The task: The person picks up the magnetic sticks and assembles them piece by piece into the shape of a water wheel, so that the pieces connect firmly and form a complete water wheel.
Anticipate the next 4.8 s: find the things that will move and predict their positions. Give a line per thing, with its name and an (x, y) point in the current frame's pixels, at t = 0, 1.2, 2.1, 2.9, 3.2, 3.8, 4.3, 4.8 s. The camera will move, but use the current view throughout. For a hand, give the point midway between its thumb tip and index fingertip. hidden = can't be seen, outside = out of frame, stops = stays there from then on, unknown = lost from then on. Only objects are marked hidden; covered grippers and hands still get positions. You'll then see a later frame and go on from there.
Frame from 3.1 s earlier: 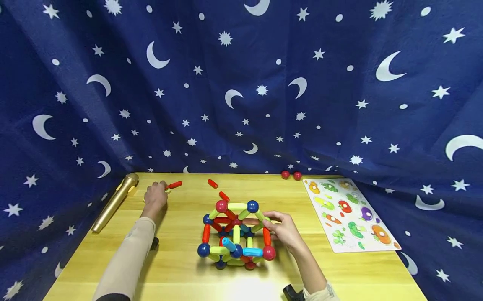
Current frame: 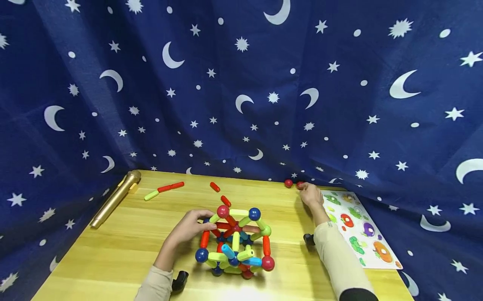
red magnetic ball: hidden (281, 209) (256, 249) stops
red magnetic ball: (288, 183) (288, 183) (288, 183) (288, 184) (285, 194) (263, 197) (221, 243) (218, 244)

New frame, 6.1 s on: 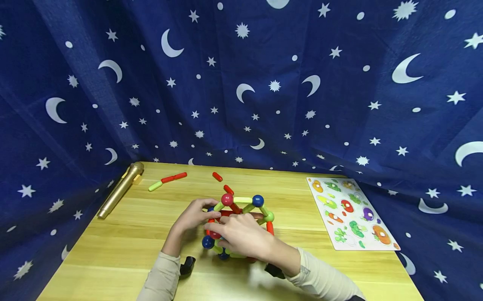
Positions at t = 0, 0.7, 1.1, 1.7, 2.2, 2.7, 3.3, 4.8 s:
lime green magnetic stick: (155, 186) (155, 186) (158, 184) (158, 188) (201, 223) (207, 233) (220, 237) (215, 239)
left hand: (226, 213) (211, 204) (162, 185) (161, 183) (207, 224) (215, 236) (227, 238) (223, 195)
right hand: (214, 239) (273, 200) (272, 215) (273, 217) stops

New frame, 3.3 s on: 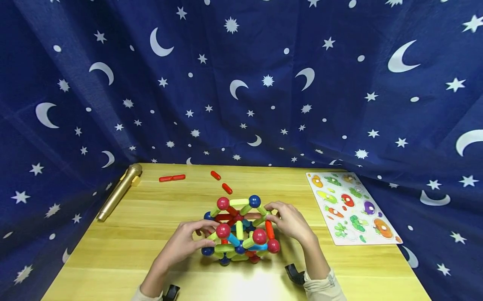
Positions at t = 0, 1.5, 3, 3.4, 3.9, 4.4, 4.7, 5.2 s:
red magnetic stick: (227, 188) (227, 188) (242, 232) (244, 233) (235, 232) (231, 233) stops
red magnetic stick: (215, 175) (215, 175) (215, 175) (215, 175) (215, 175) (215, 175) (211, 178) (203, 183)
left hand: (222, 238) (219, 194) (250, 238) (255, 236) (246, 236) unknown

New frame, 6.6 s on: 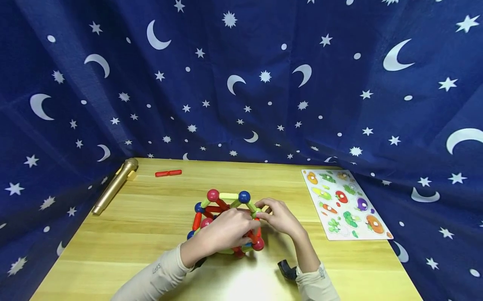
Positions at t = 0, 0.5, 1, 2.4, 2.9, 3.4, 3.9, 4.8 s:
red magnetic stick: (175, 172) (175, 172) (175, 172) (191, 191) (196, 195) (190, 175) (194, 201) (210, 213)
red magnetic stick: (162, 174) (162, 174) hidden hidden (175, 195) (182, 197) stops
left hand: (257, 241) (259, 238) (190, 163) (195, 193) (200, 194) (191, 176) (201, 195) (216, 197)

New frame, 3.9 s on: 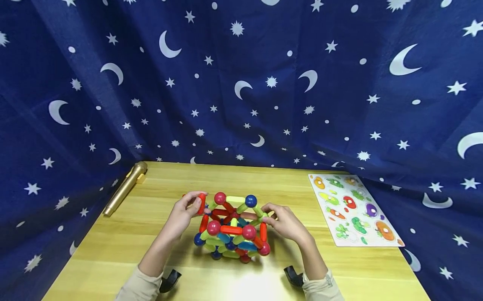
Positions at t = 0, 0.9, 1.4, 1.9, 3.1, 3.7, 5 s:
red magnetic stick: (202, 203) (216, 215) (216, 216) (218, 208) stops
red magnetic stick: (189, 199) (189, 199) (189, 199) (189, 199) (226, 193) (248, 211) (250, 209)
left hand: (208, 197) (223, 199) (225, 202) unknown

